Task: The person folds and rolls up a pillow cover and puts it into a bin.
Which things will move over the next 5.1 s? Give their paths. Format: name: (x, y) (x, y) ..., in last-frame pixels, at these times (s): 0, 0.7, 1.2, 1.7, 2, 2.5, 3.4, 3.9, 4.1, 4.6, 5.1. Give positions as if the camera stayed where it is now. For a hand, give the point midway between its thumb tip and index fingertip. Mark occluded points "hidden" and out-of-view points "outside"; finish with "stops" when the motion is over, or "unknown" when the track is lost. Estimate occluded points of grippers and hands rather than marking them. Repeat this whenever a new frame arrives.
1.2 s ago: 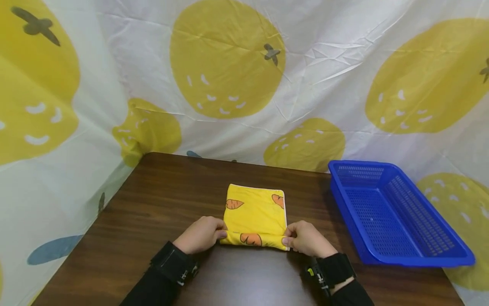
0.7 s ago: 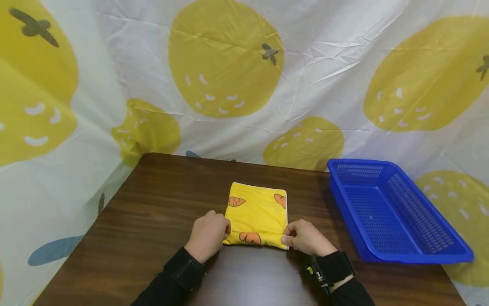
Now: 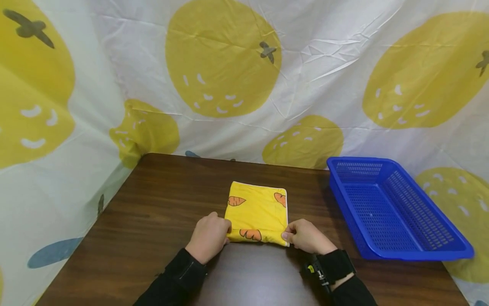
yellow carrot-print pillow cover: (257, 215) (254, 220) (249, 224) (249, 224) (249, 222) stops
left hand: (228, 231) (222, 228) (219, 234) (218, 237) (218, 235) (219, 238) (221, 234) stops
right hand: (278, 233) (268, 232) (266, 239) (266, 237) (267, 236) (268, 235) (267, 233) (265, 238) (265, 238) (264, 236) (266, 231)

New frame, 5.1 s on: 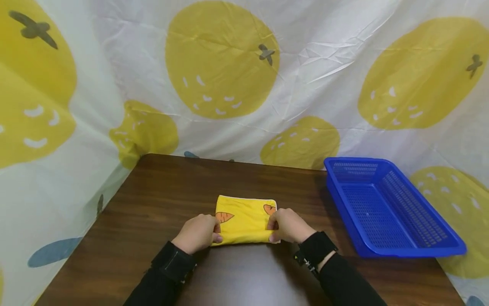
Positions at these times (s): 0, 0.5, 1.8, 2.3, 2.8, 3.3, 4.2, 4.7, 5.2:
left hand: (218, 232) (220, 233) (218, 221) (222, 219) (219, 223) (219, 217) stops
right hand: (264, 230) (265, 227) (265, 230) (264, 222) (265, 220) (265, 221) (265, 221) (265, 219) (264, 214)

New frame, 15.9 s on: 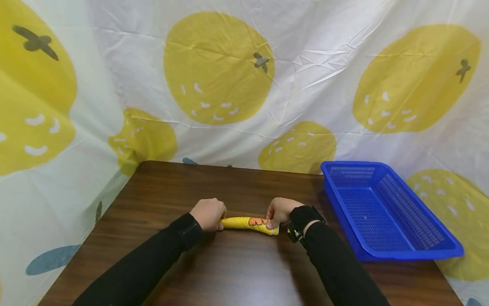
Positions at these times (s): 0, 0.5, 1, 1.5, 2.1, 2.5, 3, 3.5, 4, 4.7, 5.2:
right hand: (263, 220) (262, 219) (263, 224) (263, 219) (264, 215) (265, 215) (264, 215) (263, 214) (263, 221) (264, 212) (263, 211)

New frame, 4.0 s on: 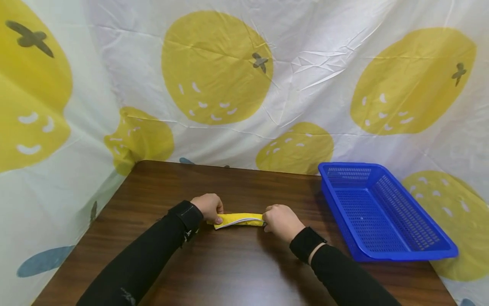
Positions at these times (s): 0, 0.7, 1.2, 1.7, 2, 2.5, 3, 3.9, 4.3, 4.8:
yellow carrot-print pillow cover: (242, 219) (243, 215) (244, 216) (243, 216) (242, 220) (242, 224) (248, 229) (362, 186) (354, 203) (352, 217)
left hand: (219, 215) (219, 214) (221, 212) (223, 213) (227, 211) (223, 217) (215, 225) stops
right hand: (261, 222) (261, 212) (261, 211) (252, 210) (245, 218) (246, 224) (255, 229) (345, 187) (342, 203) (342, 214)

